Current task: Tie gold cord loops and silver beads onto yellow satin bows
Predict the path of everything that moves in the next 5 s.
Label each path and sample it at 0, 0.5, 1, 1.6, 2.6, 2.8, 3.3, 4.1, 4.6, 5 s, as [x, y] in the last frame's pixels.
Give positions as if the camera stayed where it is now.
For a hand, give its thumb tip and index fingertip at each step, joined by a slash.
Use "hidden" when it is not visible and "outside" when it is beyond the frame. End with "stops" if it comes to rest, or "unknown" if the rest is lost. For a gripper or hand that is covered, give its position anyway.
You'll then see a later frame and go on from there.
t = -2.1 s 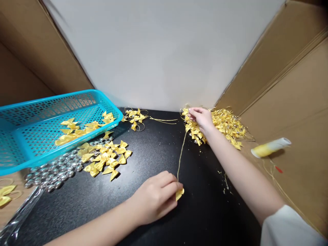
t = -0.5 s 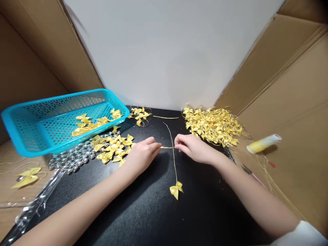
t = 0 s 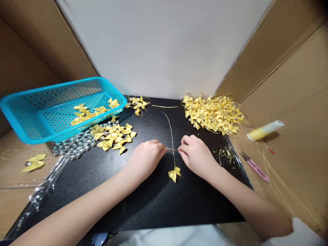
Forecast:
short gold loop cord: [172, 149] [172, 151] [173, 154] [174, 155] [174, 155] [174, 156] [174, 156] [175, 163] stops
left hand: [166, 149]/[162, 156] [170, 151]/[171, 153] [170, 153]/[169, 155] [169, 156]/[169, 158] [169, 156]/[169, 157] [169, 156]/[169, 157] [170, 156]/[169, 157] [169, 160]/[173, 156] [171, 158]/[173, 161] [170, 158]/[172, 161]
right hand: [180, 151]/[179, 155] [174, 156]/[178, 157] [174, 156]/[180, 158] [176, 156]/[180, 158] [175, 158]/[179, 159] [175, 157]/[179, 159] [175, 157]/[179, 159] [174, 157]/[174, 161] [176, 158]/[176, 161] [175, 159]/[173, 157]

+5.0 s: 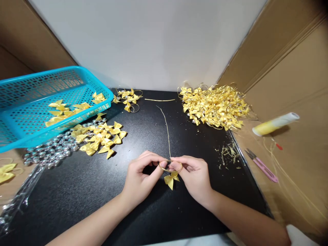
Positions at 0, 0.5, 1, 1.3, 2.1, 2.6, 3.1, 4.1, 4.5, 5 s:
left hand: [164, 163]/[168, 166] [165, 163]/[169, 165] [165, 164]/[169, 164] [165, 164]/[169, 165] [166, 165]/[168, 167] [163, 163]/[167, 165] [165, 162]/[167, 165] [166, 163]/[168, 166] [165, 163]/[167, 167] [168, 173]/[166, 170]

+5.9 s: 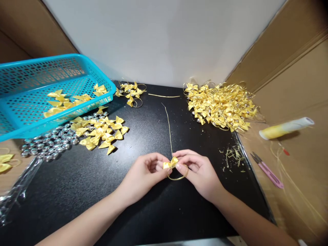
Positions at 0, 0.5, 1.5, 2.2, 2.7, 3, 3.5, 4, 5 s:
yellow satin bow with long gold thread: [171, 164] [168, 161] [173, 167] [172, 166] [171, 166] [169, 164] [167, 164] [131, 132] [85, 110]
short gold loop cord: [178, 173] [178, 187] [186, 173] [180, 175] [174, 174] [167, 166] [166, 166] [133, 142] hidden
left hand: [175, 171]/[170, 167] [172, 164]/[167, 160] [176, 169]/[168, 166] [177, 172]/[169, 169] [173, 167]/[166, 169] [170, 166]/[165, 168] [168, 166]/[166, 167] [136, 135]/[125, 135] [88, 117]/[71, 111]
right hand: [176, 166]/[176, 170] [176, 174]/[177, 179] [183, 161]/[185, 166] [177, 165]/[178, 171] [177, 167]/[181, 173] [174, 173]/[172, 168] [177, 164]/[175, 167] [177, 176]/[178, 183] [197, 138]/[198, 141]

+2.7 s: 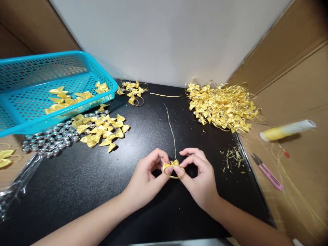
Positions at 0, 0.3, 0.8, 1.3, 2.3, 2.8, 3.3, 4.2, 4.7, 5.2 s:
yellow satin bow with long gold thread: [171, 165] [169, 163] [168, 163] [133, 130] [91, 107] [121, 117] [125, 121] [159, 147] [139, 115] [150, 159]
short gold loop cord: [174, 173] [168, 165] [167, 165] [134, 140] hidden hidden hidden hidden [123, 114] [132, 162]
left hand: [174, 166]/[167, 168] [170, 165]/[165, 167] [169, 165]/[166, 166] [137, 133]/[127, 134] [90, 114]/[73, 107] [119, 122]/[110, 119] [128, 124]/[122, 120] [160, 145]/[162, 142] [136, 119]/[136, 108] [142, 170]/[145, 154]
right hand: [177, 166]/[181, 173] [174, 172]/[173, 167] [178, 163]/[176, 167] [178, 175]/[178, 182] [199, 138]/[199, 141] [232, 126]/[237, 127] [298, 148]/[281, 140] unknown

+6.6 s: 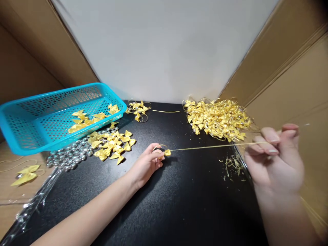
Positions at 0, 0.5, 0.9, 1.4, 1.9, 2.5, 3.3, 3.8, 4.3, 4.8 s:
yellow satin bow with long gold thread: [166, 152] [171, 157] [172, 159] [172, 159] [172, 159] [172, 159] [173, 161] [173, 164] stops
short gold loop cord: [159, 148] [163, 153] [164, 158] stops
left hand: [166, 154]/[160, 148] [172, 158]/[167, 156] [172, 160]/[171, 158] [172, 160]/[170, 157] [172, 160]/[171, 157] [173, 161]/[172, 158] [172, 162]/[173, 159] [173, 165]/[173, 163] stops
right hand: [287, 129]/[294, 130] [173, 166]/[175, 169] [174, 167]/[176, 171] [174, 167]/[176, 171] [176, 166]/[176, 171] [176, 167]/[176, 171] [176, 166]/[177, 171] [180, 166]/[178, 173] stops

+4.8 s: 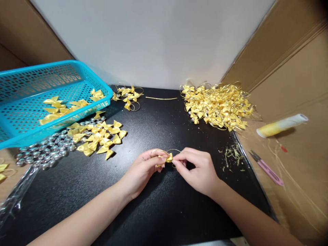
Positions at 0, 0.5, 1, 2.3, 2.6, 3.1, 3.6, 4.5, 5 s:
yellow satin bow with long gold thread: [169, 158] [168, 158] [169, 158] [168, 158] [168, 158] [167, 154] [166, 154] [164, 151] [158, 147]
short gold loop cord: [158, 154] [158, 155] [155, 161] [155, 161] [155, 161] [155, 155] [155, 156] [161, 156] [153, 150]
left hand: [169, 159]/[169, 159] [170, 160]/[169, 158] [171, 162]/[170, 159] [168, 162]/[164, 161] [169, 161]/[164, 162] [167, 156]/[161, 157] [166, 156]/[160, 157] [165, 154]/[159, 156] [161, 149]/[155, 149]
right hand: [177, 160]/[173, 168] [177, 160]/[174, 169] [174, 160]/[172, 168] [172, 159]/[172, 165] [171, 160]/[171, 165] [174, 158]/[172, 162] [175, 156]/[173, 160] [197, 160]/[195, 165] [266, 129]/[276, 129]

